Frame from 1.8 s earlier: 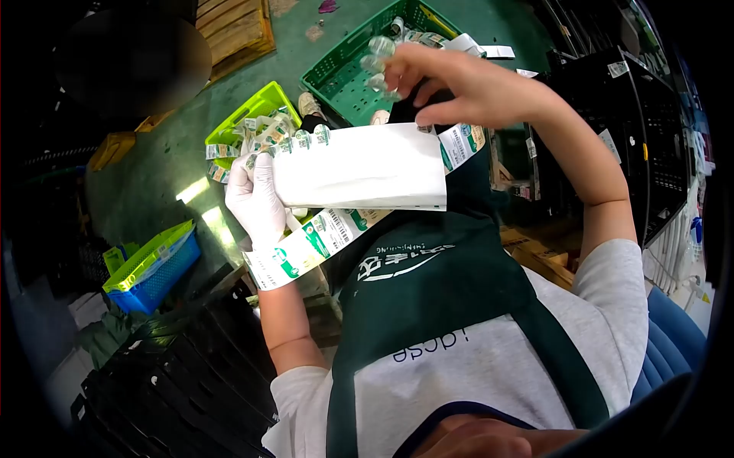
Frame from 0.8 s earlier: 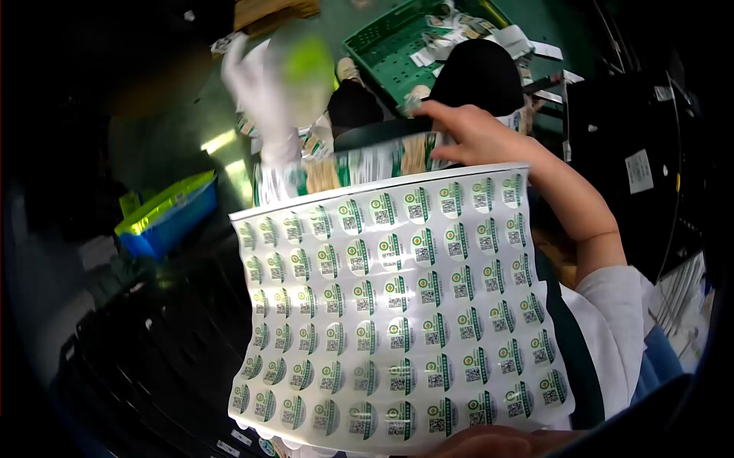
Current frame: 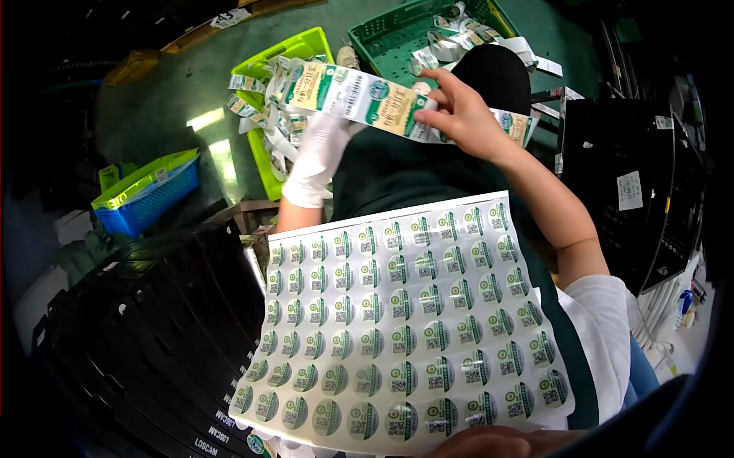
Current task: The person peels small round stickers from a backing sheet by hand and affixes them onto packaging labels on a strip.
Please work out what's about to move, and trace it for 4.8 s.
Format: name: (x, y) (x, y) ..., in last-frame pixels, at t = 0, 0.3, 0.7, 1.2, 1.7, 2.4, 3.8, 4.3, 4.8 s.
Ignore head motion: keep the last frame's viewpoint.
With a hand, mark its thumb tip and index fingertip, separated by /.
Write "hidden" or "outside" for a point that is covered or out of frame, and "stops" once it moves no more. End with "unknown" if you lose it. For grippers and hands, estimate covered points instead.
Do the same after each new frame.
long strip of packaging labels: (378, 103) (397, 109) (395, 107) (407, 106) (411, 91) (399, 94) (399, 87) (430, 67) (418, 79)
bunch of small round green stickers: (421, 88) (420, 60) hidden hidden hidden hidden hidden hidden hidden
left hand: (341, 95)/(350, 80) (344, 106)/(353, 89) (345, 98)/(350, 76) (338, 91)/(345, 69) (381, 86)/(399, 72) (363, 85)/(373, 70) (376, 76)/(382, 40) (343, 64)/(377, 44) (407, 83)/(408, 65)
right hand: (418, 116)/(418, 80) (421, 77)/(426, 72) (407, 97)/(423, 93) (406, 71)/(437, 62) (379, 20)/(400, 19) (405, 61)/(430, 41) (425, 57)/(425, 48) (458, 50)/(438, 20) (447, 47)/(396, 21)

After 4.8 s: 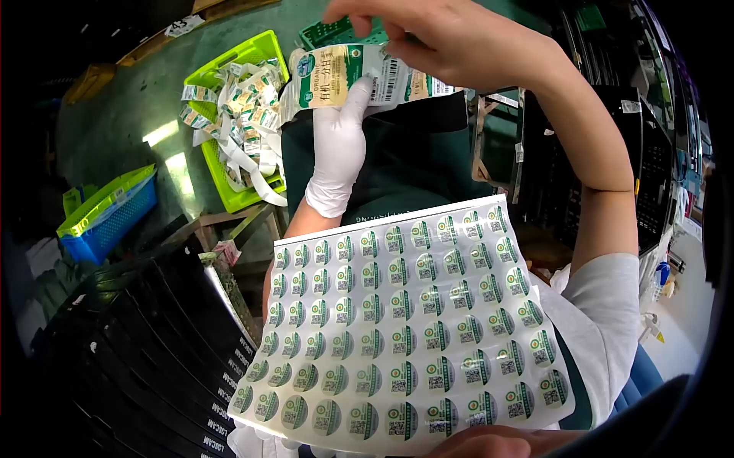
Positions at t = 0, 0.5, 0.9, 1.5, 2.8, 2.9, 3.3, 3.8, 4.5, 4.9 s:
white backing sheet of round stickers: (400, 327) (400, 327) (400, 327) (400, 327) (400, 327) (400, 327) (400, 327) (400, 327) (400, 327) (417, 95)
long strip of packaging labels: (373, 77) (369, 86) (347, 97) (304, 123) (327, 86) (327, 92) (357, 103) (403, 87) (362, 109) (382, 159)
left hand: (360, 82)/(362, 63) (372, 89)/(382, 72) (306, 83)/(315, 62) (126, 164)/(142, 133) (180, 79)/(190, 58) (187, 80)/(194, 62) (281, 79)/(292, 57) (372, 56)/(377, 41) (232, 109)/(234, 56) (212, 138)/(306, 63)
right hand: (405, 40)/(348, 14) (383, 49)/(334, 23) (434, 95)/(420, 70) (454, 119)/(449, 111) (370, 87)/(359, 52) (372, 90)/(373, 81) (379, 91)/(380, 87) (412, 43)/(404, 7) (581, 378)/(525, 352) (522, 94)/(510, 77)

